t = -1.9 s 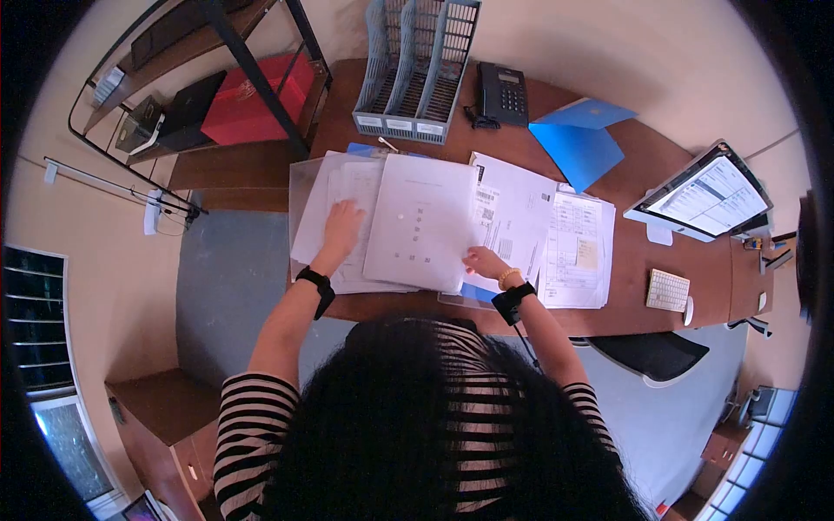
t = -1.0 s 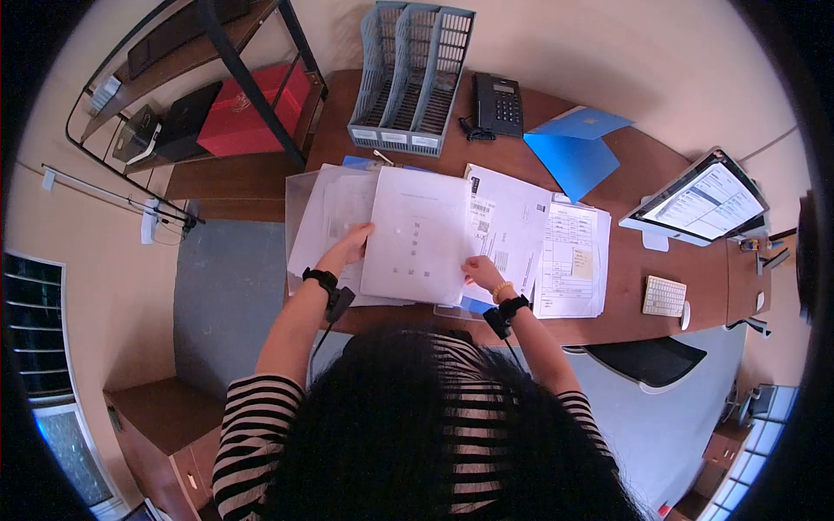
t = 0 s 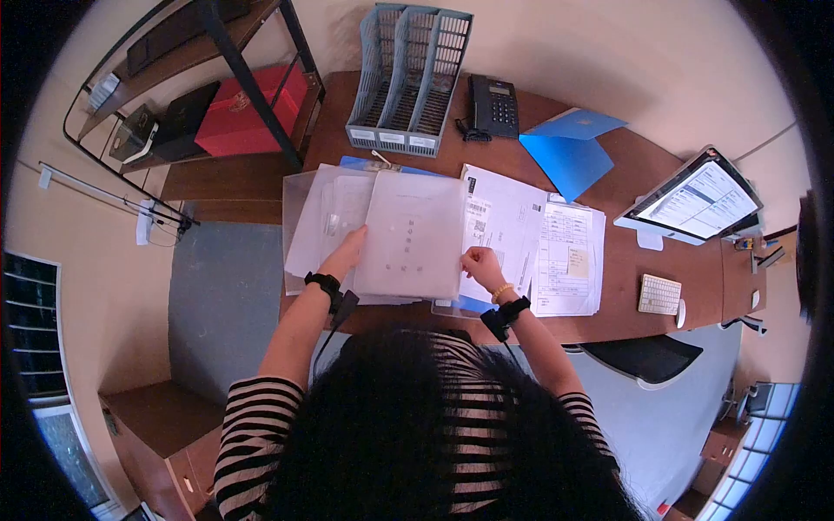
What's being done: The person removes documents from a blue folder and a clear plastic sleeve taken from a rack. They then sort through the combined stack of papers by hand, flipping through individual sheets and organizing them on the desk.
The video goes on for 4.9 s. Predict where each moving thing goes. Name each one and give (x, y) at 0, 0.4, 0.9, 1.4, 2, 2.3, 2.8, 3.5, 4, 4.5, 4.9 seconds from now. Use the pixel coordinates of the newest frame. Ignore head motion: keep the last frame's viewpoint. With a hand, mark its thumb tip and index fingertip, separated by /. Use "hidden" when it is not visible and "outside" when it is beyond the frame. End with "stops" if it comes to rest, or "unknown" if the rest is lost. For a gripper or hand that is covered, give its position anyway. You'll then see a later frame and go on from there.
clear plastic sleeve: (410, 236) (409, 234) (410, 238) (407, 241) (420, 235) (432, 226) (441, 219) (448, 220) (438, 254) (458, 246) (477, 246)
stack of white documents with title page: (409, 237) (407, 234) (409, 239) (406, 241) (417, 236) (428, 228) (437, 220) (430, 221) (420, 248) (427, 240) (424, 238)
left hand: (365, 226)/(376, 232) (364, 224)/(374, 230) (367, 231)/(373, 236) (363, 233)/(372, 238) (376, 227)/(388, 233) (380, 213)/(395, 220) (400, 206)/(421, 210) (378, 203)/(391, 210) (371, 213)/(379, 225) (391, 218)/(388, 215) (388, 216)/(387, 212)
right hand: (462, 257)/(463, 266) (463, 253)/(461, 262) (459, 255)/(459, 254) (456, 251)/(456, 257) (471, 239)/(469, 245) (481, 235)/(481, 242) (482, 240)/(484, 245) (514, 235)/(514, 243) (485, 270)/(480, 269) (496, 268)/(490, 265) (528, 263)/(521, 263)

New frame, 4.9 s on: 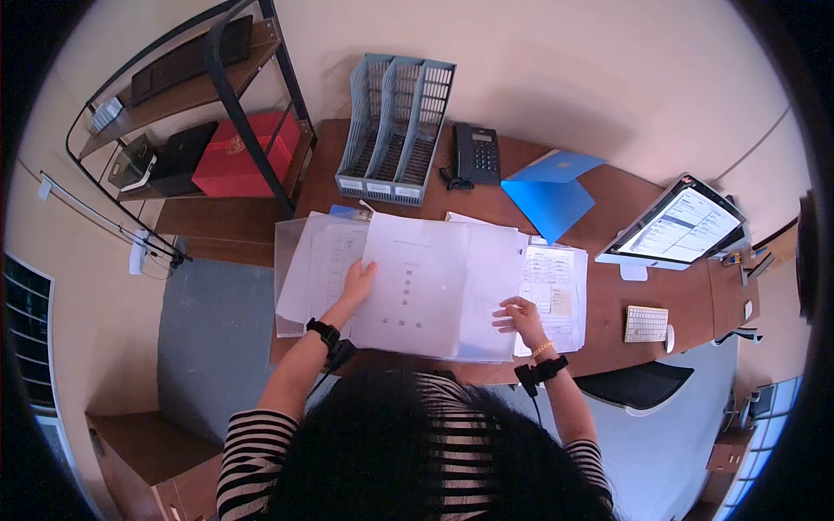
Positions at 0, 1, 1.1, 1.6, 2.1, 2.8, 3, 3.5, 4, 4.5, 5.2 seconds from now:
clear plastic sleeve: (459, 292) (528, 277) (556, 272) (545, 205) (525, 165) stops
stack of white documents with title page: (409, 285) (398, 284) (389, 285) (388, 288) (390, 289) (412, 297) (419, 297) (423, 297) (400, 300) (398, 300) (456, 288)
left hand: (374, 264)/(373, 261) (364, 264)/(362, 261) (355, 267)/(353, 263) (353, 279)/(347, 271) (354, 285)/(346, 265) (380, 297)/(363, 272) (391, 299)/(377, 271) (364, 285)/(351, 270) (363, 292)/(352, 280) (355, 285)/(340, 277) (386, 290)/(382, 285)
right hand: (508, 306)/(502, 306) (578, 295)/(571, 293) (599, 296)/(593, 291) (582, 240)/(578, 232) (532, 184)/(535, 177) (445, 304)/(444, 300) (451, 305)/(447, 302) (456, 300)/(452, 294) (433, 308)/(431, 298) (426, 311)/(423, 301) (480, 305)/(479, 296)

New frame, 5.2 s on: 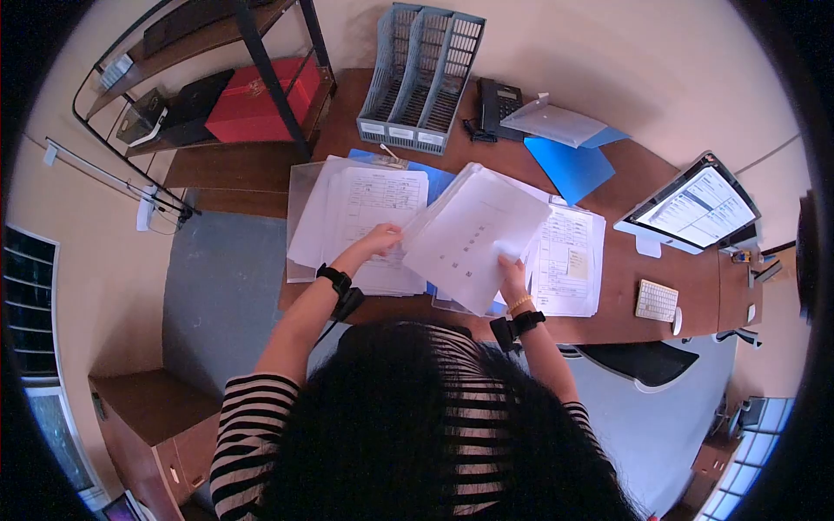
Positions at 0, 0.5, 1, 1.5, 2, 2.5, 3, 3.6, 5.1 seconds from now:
stack of white documents with title page: (477, 237) (459, 237) (450, 232) (441, 237) (444, 242) (453, 254) (458, 259) (495, 242) (452, 250)
left hand: (405, 235)/(400, 231) (417, 244)/(418, 246) (394, 229)/(395, 224) (413, 190)/(417, 184) (386, 221)/(378, 209) (419, 229)/(402, 195) (422, 240)/(423, 237) (454, 236)/(462, 234) (409, 228)/(400, 219)
right hand: (500, 257)/(499, 248) (465, 273)/(451, 276) (490, 260)/(478, 265) (493, 259)/(498, 242) (491, 259)/(497, 247) (493, 280)/(500, 274) (495, 290)/(500, 279) (516, 255)/(517, 247) (486, 253)/(493, 244)

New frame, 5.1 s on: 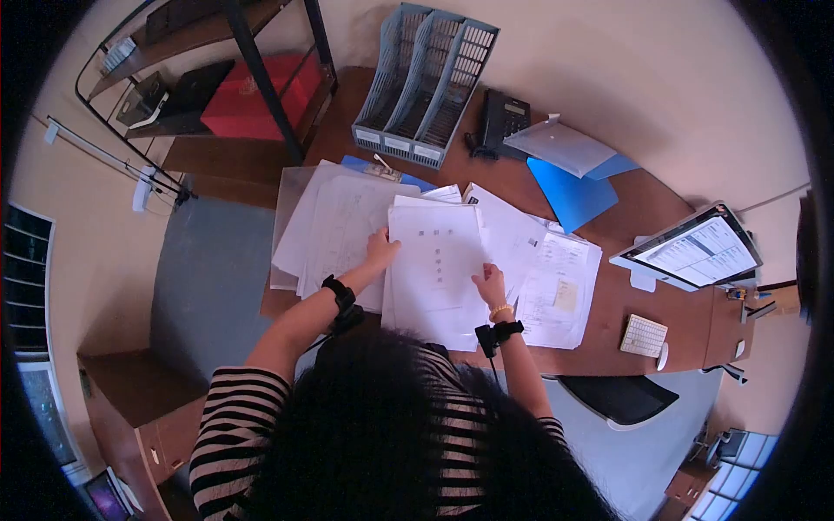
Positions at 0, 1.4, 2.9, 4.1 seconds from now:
stack of white documents with title page: (438, 271) (462, 269) (439, 261) (434, 269)
left hand: (396, 244)/(389, 233) (413, 265)/(414, 250) (397, 247)/(399, 242) (392, 241)/(387, 227)
right hand: (473, 277)/(481, 268) (487, 283)/(501, 266) (475, 271)/(481, 261) (466, 297)/(469, 284)

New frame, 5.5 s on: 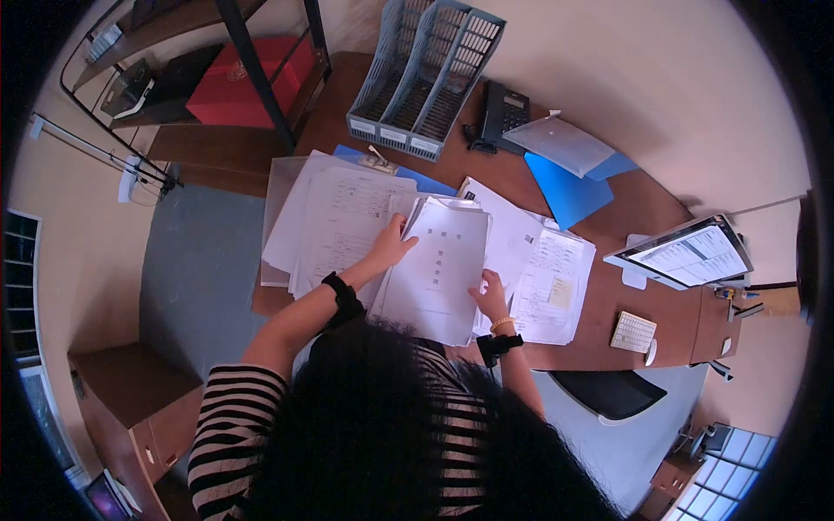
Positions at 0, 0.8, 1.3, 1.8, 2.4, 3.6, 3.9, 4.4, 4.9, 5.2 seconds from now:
stack of white documents with title page: (438, 270) (480, 278) (463, 291) (455, 276) (437, 277) (443, 280) (480, 271) (468, 298) (469, 260) (445, 261)
left hand: (412, 243)/(405, 222) (420, 272)/(433, 255) (422, 300)/(427, 281) (420, 249)/(425, 242) (399, 256)/(391, 242) (413, 257)/(408, 238) (425, 264)/(427, 246) (423, 295)/(434, 280) (426, 251)/(426, 242) (410, 241)/(410, 236)
right hand: (471, 290)/(479, 275) (503, 293)/(506, 284) (479, 302)/(488, 288) (483, 296)/(482, 290) (467, 297)/(470, 287) (469, 307)/(473, 288) (495, 296)/(505, 285) (484, 304)/(493, 282) (496, 270)/(497, 265) (477, 257)/(476, 253)

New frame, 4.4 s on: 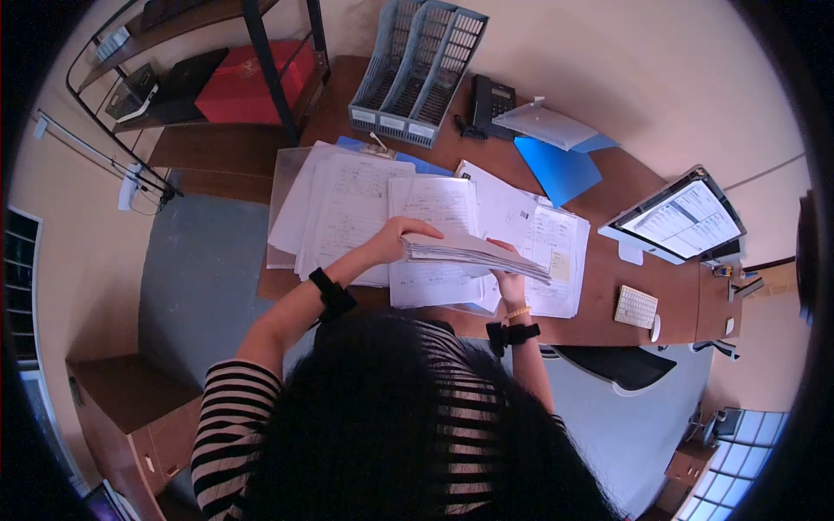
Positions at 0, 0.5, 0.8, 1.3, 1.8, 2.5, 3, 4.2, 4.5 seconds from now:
stack of white documents with title page: (472, 255) (470, 222) (447, 234) (446, 238) (449, 241) (463, 239) (475, 225) (441, 236) (438, 238)
left hand: (429, 251)/(439, 237) (429, 213)/(429, 208) (412, 216)/(411, 214) (402, 215)/(393, 203) (402, 214)/(392, 201) (431, 203)/(432, 188) (425, 217)/(432, 201) (408, 200)/(405, 197) (408, 208)/(401, 194)
right hand: (488, 263)/(494, 242) (496, 230)/(497, 227) (477, 228)/(475, 225) (478, 230)/(479, 227) (479, 230)/(479, 226) (493, 235)/(491, 234) (501, 243)/(508, 231) (470, 232)/(475, 220) (472, 235)/(478, 224)

